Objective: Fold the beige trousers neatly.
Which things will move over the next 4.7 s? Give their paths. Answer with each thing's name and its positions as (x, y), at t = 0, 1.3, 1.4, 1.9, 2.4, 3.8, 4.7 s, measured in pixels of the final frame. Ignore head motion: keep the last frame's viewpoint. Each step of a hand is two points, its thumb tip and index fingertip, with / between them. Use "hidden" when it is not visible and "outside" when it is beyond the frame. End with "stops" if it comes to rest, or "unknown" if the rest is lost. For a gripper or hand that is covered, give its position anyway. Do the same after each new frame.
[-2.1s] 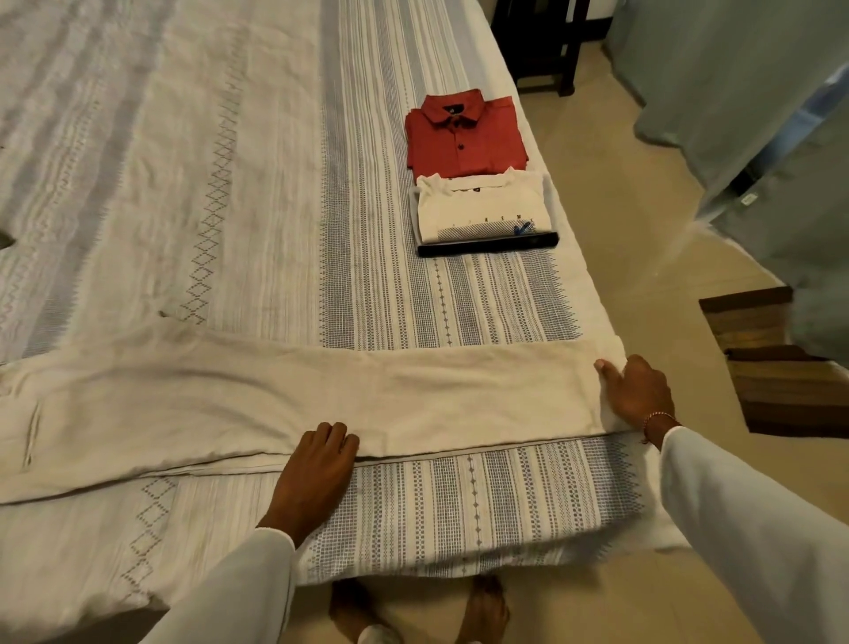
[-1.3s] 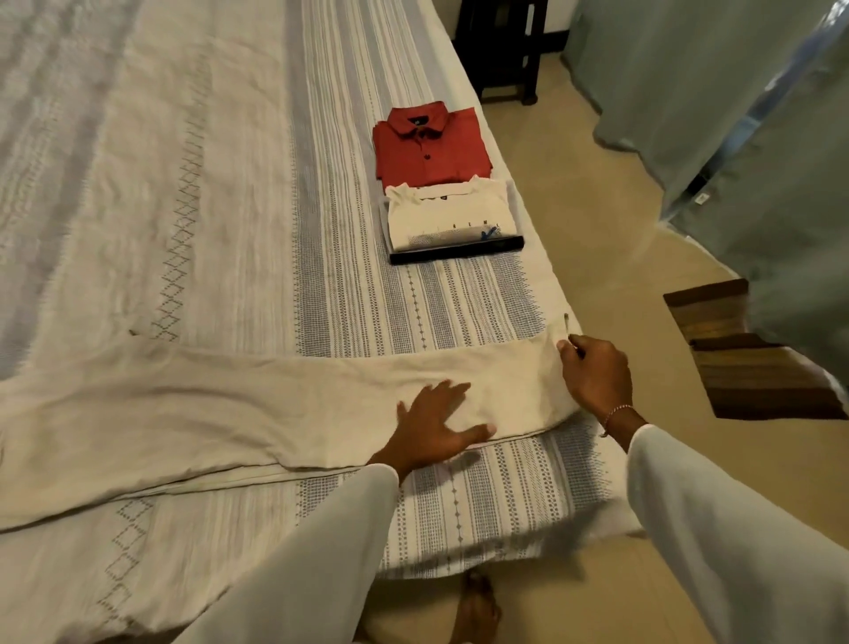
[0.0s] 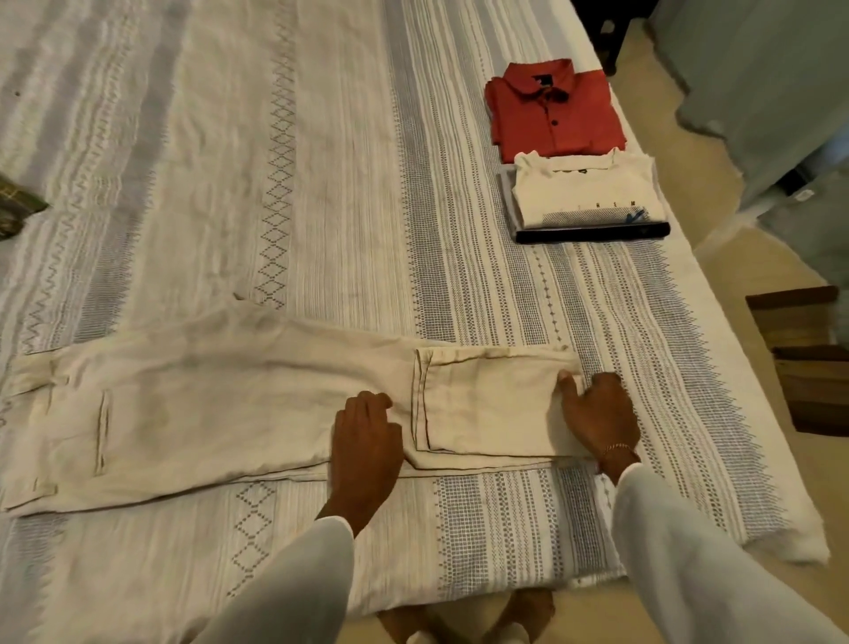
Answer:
beige trousers: (285, 405) (377, 393) (379, 393) (379, 387) (362, 395) (292, 399) (228, 418)
left hand: (386, 425)/(387, 411) (361, 464)/(356, 460) (353, 468)/(352, 469) (409, 436)/(400, 425) (518, 375)/(501, 353) (360, 417)/(340, 363) (183, 413)/(198, 401)
right hand: (565, 374)/(591, 387) (627, 332)/(646, 344) (625, 333)/(643, 344) (621, 332)/(639, 352) (582, 297)/(590, 298) (459, 355)/(473, 375) (216, 431)/(260, 364)

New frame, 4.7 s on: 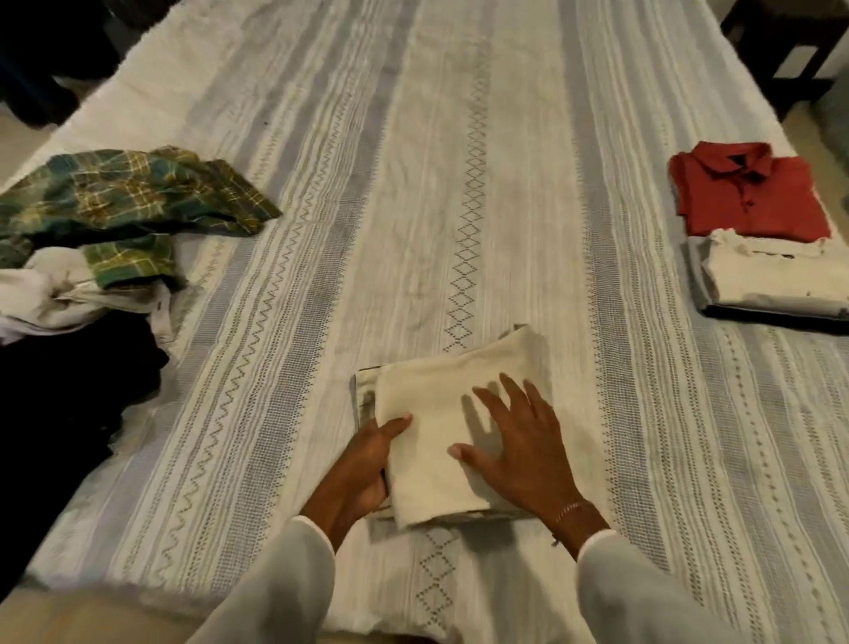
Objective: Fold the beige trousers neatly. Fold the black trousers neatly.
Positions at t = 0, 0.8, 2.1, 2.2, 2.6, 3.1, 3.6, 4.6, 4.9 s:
beige trousers: (451, 432) (426, 426) (746, 324) (829, 318) outside outside outside (790, 311) hidden
left hand: (415, 418)/(423, 409) (364, 417)/(342, 425) (612, 266)/(583, 274) (679, 265)/(652, 271) (771, 351)/(763, 343) (814, 378)/(759, 342) outside/(808, 352) (338, 332)/(290, 256) (97, 375)/(51, 318)
right hand: (452, 442)/(477, 388) (421, 434)/(458, 388) (778, 344)/(767, 335) outside/(838, 330) outside outside (827, 394)/outside (375, 283)/(384, 240) (165, 316)/(171, 286)

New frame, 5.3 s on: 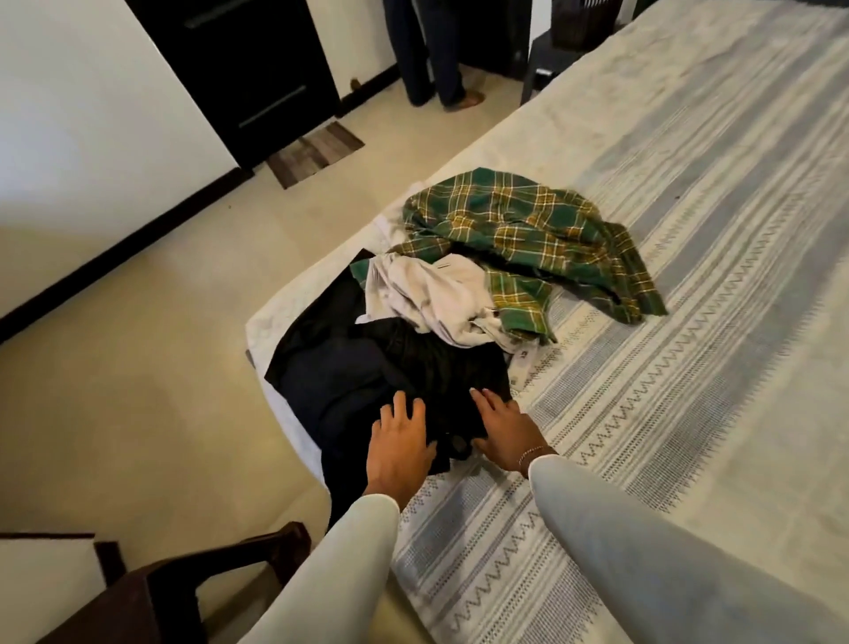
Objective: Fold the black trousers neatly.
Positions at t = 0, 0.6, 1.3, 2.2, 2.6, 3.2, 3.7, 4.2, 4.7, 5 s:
black trousers: (371, 405) (409, 395) (602, 222) hidden hidden hidden hidden hidden hidden hidden
left hand: (436, 441)/(418, 403) (414, 344)/(418, 332) unknown
right hand: (474, 441)/(475, 389) (484, 350)/(492, 357) outside unknown

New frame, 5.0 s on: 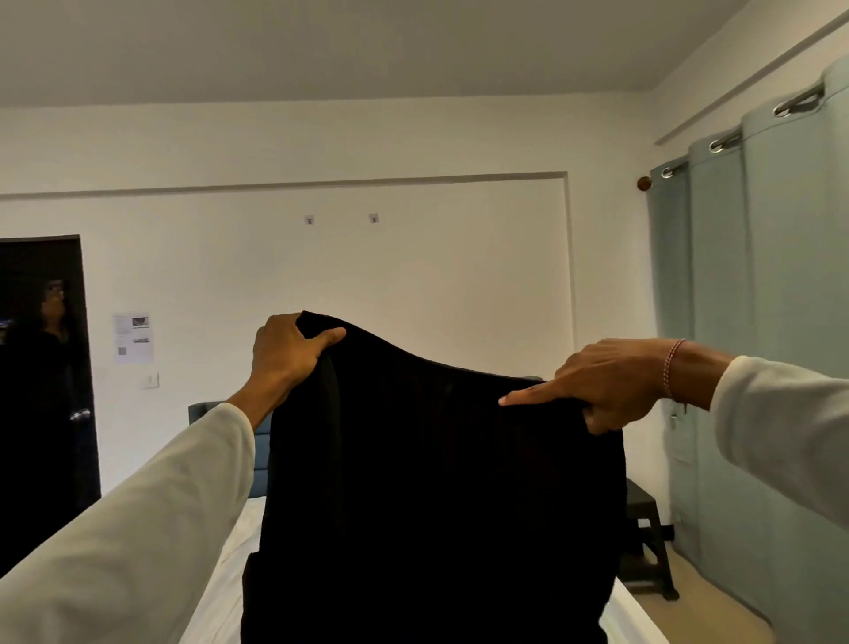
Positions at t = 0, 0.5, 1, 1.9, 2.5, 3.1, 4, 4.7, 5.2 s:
black trousers: (431, 505) (401, 513) (422, 542) (450, 528) (468, 506) (448, 530) (409, 498) (391, 514) (373, 549)
left hand: (342, 324)/(323, 336) (368, 338)/(354, 338) (414, 360)/(404, 364) (419, 372)/(428, 368) (379, 339)/(390, 342) (453, 319)/(426, 356) (410, 250)/(365, 277) (323, 231)/(277, 261) (309, 214)/(253, 246)
right hand: (579, 415)/(496, 397) (493, 467)/(475, 463) (418, 473)/(421, 445) (472, 420)/(493, 410) (467, 354)/(511, 302) (423, 361)/(465, 296) (499, 476)/(486, 484) (525, 482)/(501, 490) (535, 524)/(526, 515)

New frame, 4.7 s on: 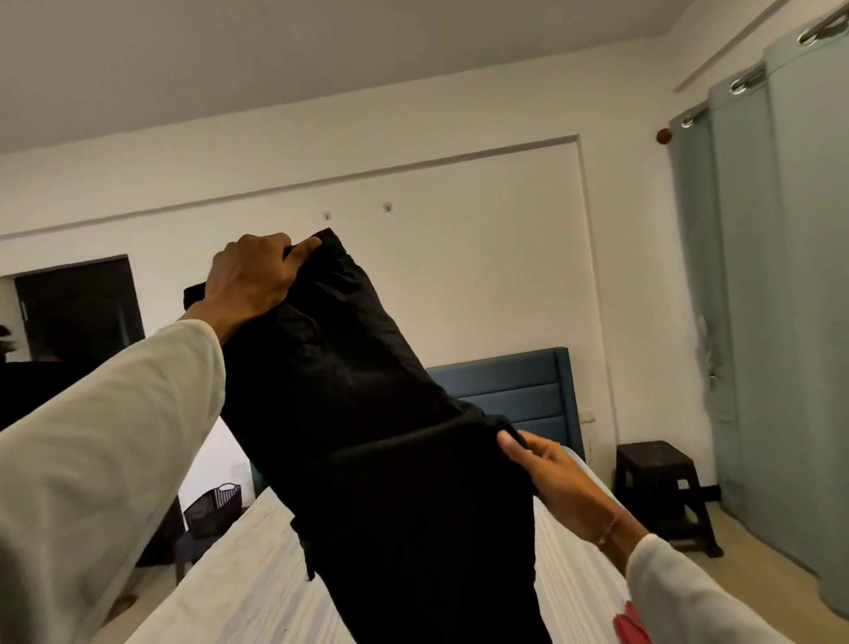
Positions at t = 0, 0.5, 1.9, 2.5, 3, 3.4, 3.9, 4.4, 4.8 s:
black trousers: (391, 465) (374, 488) (453, 558) outside outside outside outside outside outside
left hand: (314, 237)/(281, 266) (299, 225)/(259, 256) (245, 308)/(188, 361) (269, 375)/(199, 465) outside outside outside outside outside
right hand: (506, 434)/(489, 443) (506, 464)/(506, 460) (543, 399)/(535, 450) (761, 472)/(726, 506) outside outside outside outside outside

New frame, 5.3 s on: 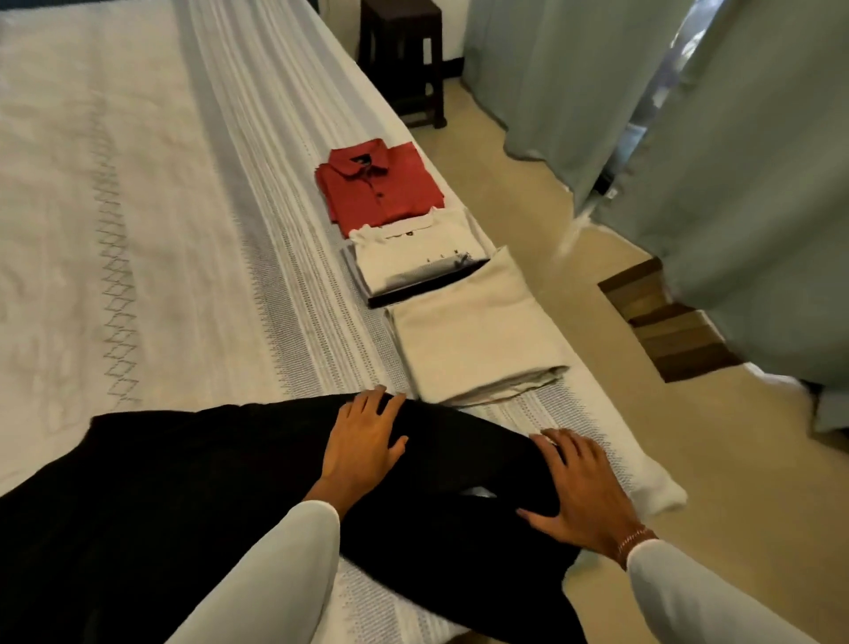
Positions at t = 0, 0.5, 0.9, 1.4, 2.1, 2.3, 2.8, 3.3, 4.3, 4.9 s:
black trousers: (265, 498) (284, 471) (291, 468) (297, 481) (283, 495) (274, 499) (239, 501) (205, 513) (257, 504) (279, 491)
left hand: (404, 440)/(398, 397) (443, 386)/(404, 412) (461, 416)/(435, 419) (482, 476)/(453, 396) (463, 515)/(450, 507) (457, 498)/(444, 487) (373, 591)/(386, 536) (371, 549)/(358, 535) (444, 457)/(442, 445) (496, 461)/(494, 439)
right hand: (520, 509)/(536, 444) (580, 416)/(572, 414) (591, 446)/(612, 431) (613, 437)/(605, 430) (576, 386)/(592, 388) (543, 406)/(561, 415) outside/(511, 592) (603, 609)/(591, 590) (572, 509)/(599, 521) (575, 579)/(576, 564)

